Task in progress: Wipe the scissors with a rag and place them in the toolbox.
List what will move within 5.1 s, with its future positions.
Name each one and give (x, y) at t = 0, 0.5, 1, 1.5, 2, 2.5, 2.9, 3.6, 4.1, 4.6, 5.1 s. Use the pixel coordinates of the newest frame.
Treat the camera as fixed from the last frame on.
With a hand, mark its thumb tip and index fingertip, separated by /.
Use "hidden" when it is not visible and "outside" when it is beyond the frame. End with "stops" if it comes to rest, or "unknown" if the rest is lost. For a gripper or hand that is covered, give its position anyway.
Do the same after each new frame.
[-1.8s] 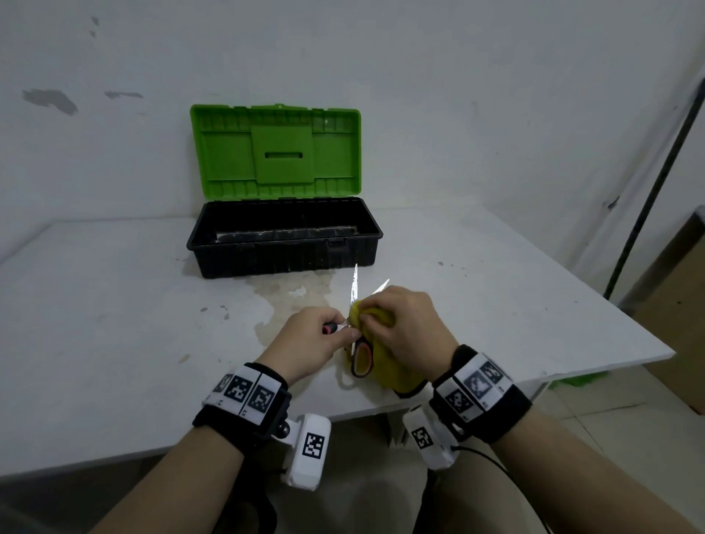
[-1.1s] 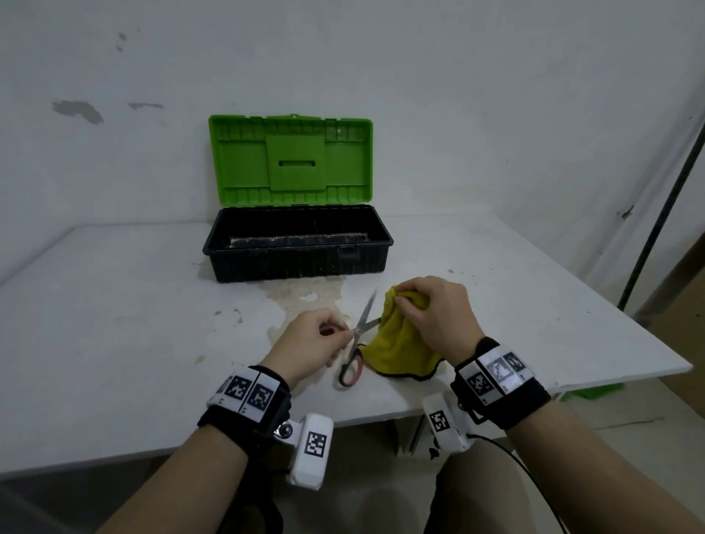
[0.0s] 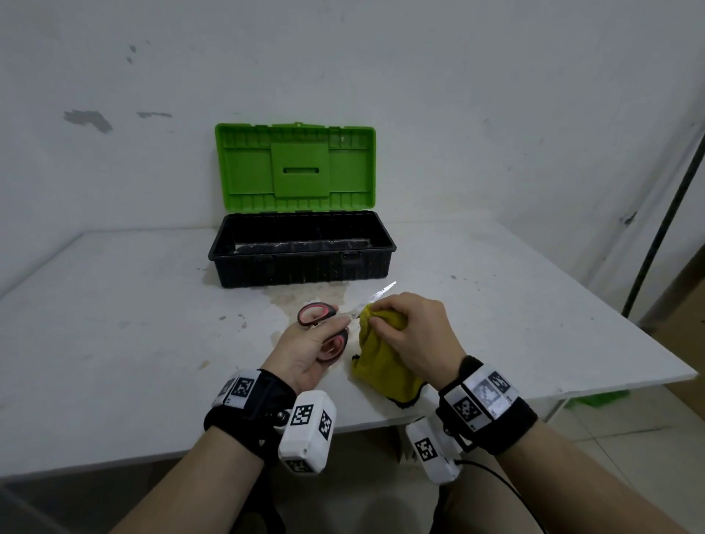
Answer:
red and black handled scissors: (347, 317) (347, 320) (341, 319) (335, 314) (341, 323) (342, 324) (343, 319) (347, 322) (342, 328) (334, 330) (331, 335)
yellow rag: (384, 359) (380, 365) (378, 363) (364, 361) (379, 339) (368, 357) (375, 357) (380, 361) (379, 358) (365, 377) (365, 380)
left hand: (349, 317)/(341, 309) (342, 311)/(344, 312) (336, 315)/(334, 311) (330, 301)/(331, 313) (332, 309)/(334, 322) (338, 310)/(341, 322) (339, 305)/(341, 317) (342, 308)/(344, 321) (321, 298)/(334, 311) (316, 302)/(332, 323) (309, 300)/(325, 317)
right hand: (372, 317)/(370, 309) (366, 323)/(364, 315) (364, 323)/(361, 314) (352, 318)/(350, 307) (388, 289)/(387, 286) (368, 310)/(363, 306) (362, 317)/(357, 313) (363, 318)/(359, 315) (373, 311)/(369, 306) (344, 326)/(336, 325) (347, 331)/(341, 327)

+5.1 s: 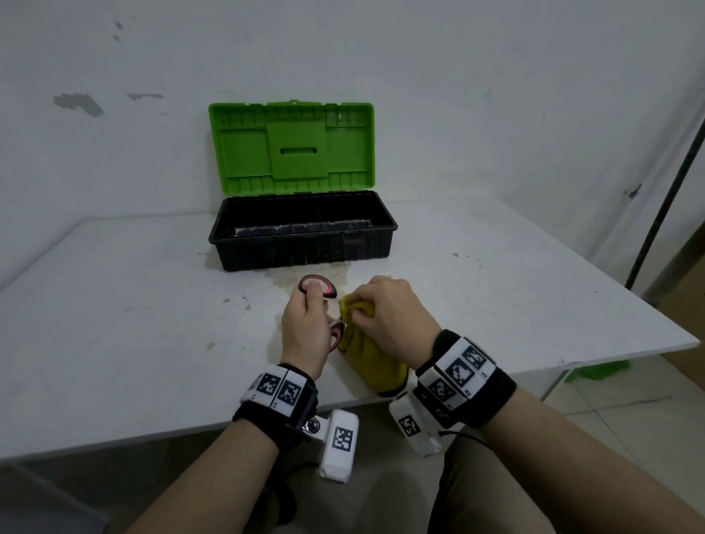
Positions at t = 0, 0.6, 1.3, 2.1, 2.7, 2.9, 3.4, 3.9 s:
red and black handled scissors: (335, 313) (338, 311) (332, 309) (340, 310) (348, 300) (343, 308) (313, 290) (323, 291)
yellow rag: (370, 355) (372, 352) (371, 357) (370, 354) (373, 344) (377, 344) (383, 337) (389, 331)
left hand: (312, 278)/(328, 295) (317, 274)/(334, 293) (311, 272)/(326, 292) (324, 276)/(335, 294) (349, 291)/(351, 299) (341, 306)/(344, 304) (327, 297)/(317, 292) (322, 293)/(318, 289)
right hand: (351, 308)/(345, 304) (353, 302)/(349, 300) (349, 320)/(339, 317) (353, 307)/(347, 303) (366, 295)/(361, 289) (371, 297)/(367, 293) (378, 289)/(374, 283) (388, 283)/(384, 273)

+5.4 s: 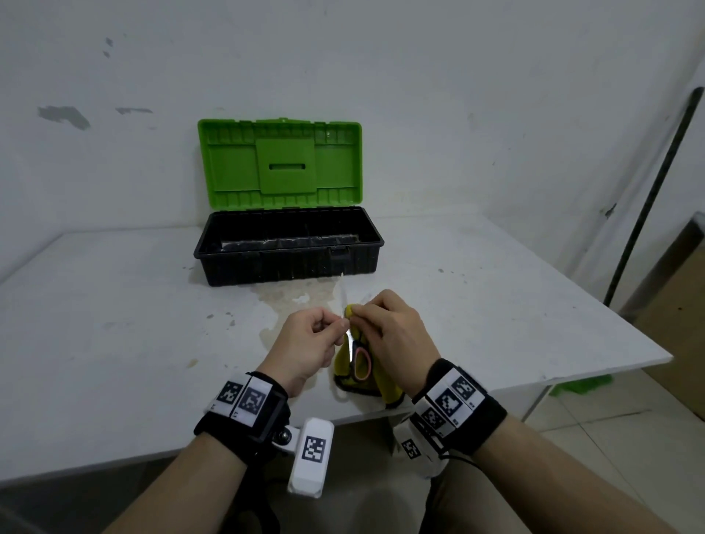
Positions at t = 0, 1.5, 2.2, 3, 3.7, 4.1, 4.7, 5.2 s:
red and black handled scissors: (350, 330) (350, 333) (346, 334) (338, 346) (347, 341) (348, 344) (350, 352) (339, 325)
yellow rag: (369, 367) (391, 348) (395, 340) (368, 379) (383, 351) (381, 360) (383, 355) (390, 358)
left hand: (342, 322)/(343, 330) (348, 333)/(346, 340) (340, 335)/(339, 344) (339, 343)/(331, 345) (346, 343)/(336, 347) (348, 347)/(339, 349) (351, 353)/(342, 356) (326, 333)/(336, 328)
right hand: (354, 317)/(352, 313) (394, 291)/(388, 295) (397, 290)/(394, 290) (345, 330)/(344, 330) (371, 297)/(372, 298) (364, 308)/(364, 308) (372, 298)/(371, 300) (379, 300)/(380, 301)

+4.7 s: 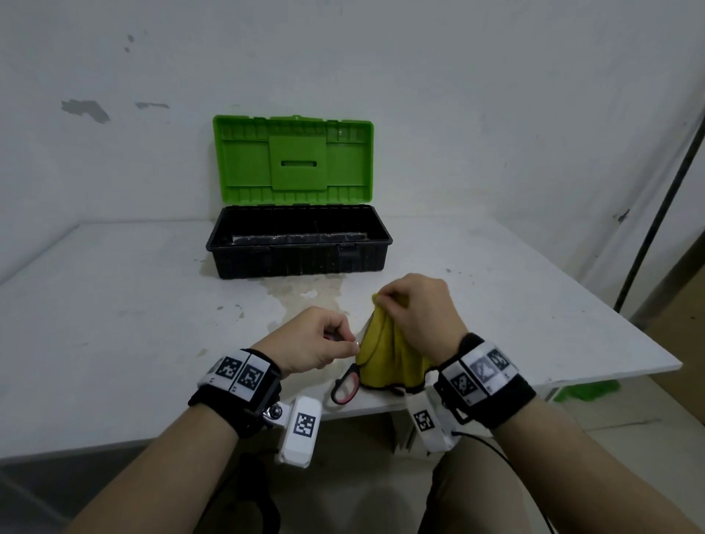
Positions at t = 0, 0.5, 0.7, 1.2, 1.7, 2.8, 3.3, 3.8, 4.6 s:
red and black handled scissors: (357, 347) (346, 320) (357, 327) (346, 326) (355, 319) (353, 304) (374, 288) (376, 275) (355, 267)
yellow rag: (389, 350) (397, 353) (381, 355) (386, 375) (390, 359) (403, 345) (444, 307) stops
left hand: (358, 347)/(348, 350) (333, 327)/(344, 323) (341, 328)/(351, 325) (338, 309)/(338, 326) (335, 306)/(335, 323) (330, 295)/(334, 309) (355, 280)/(355, 294) (356, 272)/(358, 288) (343, 294)/(344, 285)
right hand: (379, 294)/(379, 296) (387, 296)/(388, 297) (361, 312)/(362, 305) (351, 324)/(342, 324) (369, 314)/(358, 315) (400, 300)/(390, 296) (445, 270)/(444, 265) (400, 273)/(399, 283) (358, 289)/(357, 296)

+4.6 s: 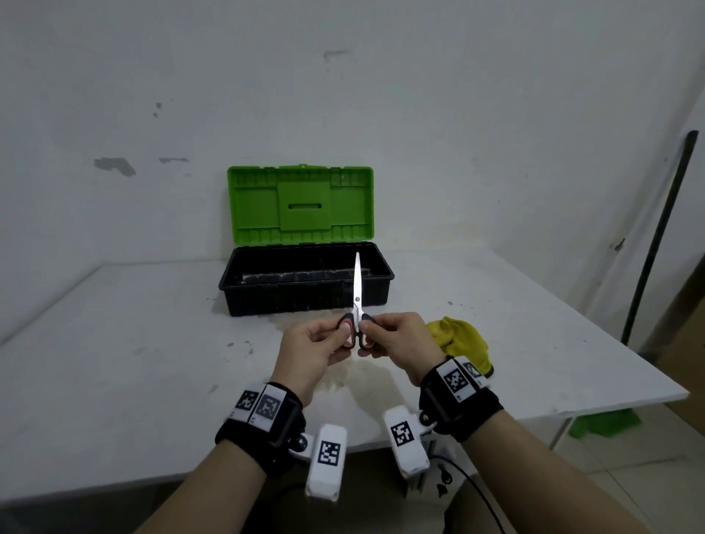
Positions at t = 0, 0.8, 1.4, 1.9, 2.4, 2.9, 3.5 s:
red and black handled scissors: (358, 303) (329, 251) (261, 276) (259, 280) (258, 284) (257, 287) hidden
left hand: (347, 329)/(348, 320) (276, 250)/(278, 249) (227, 283)/(227, 276) (228, 282)/(226, 277) (238, 228)/(233, 229) (231, 170)/(231, 185) (220, 203)/(224, 213)
right hand: (362, 324)/(360, 330) (323, 256)/(339, 277) (252, 272)/(272, 269) (250, 283)/(262, 280) (330, 227)/(337, 243) (376, 173)/(375, 195) (384, 198)/(381, 211)

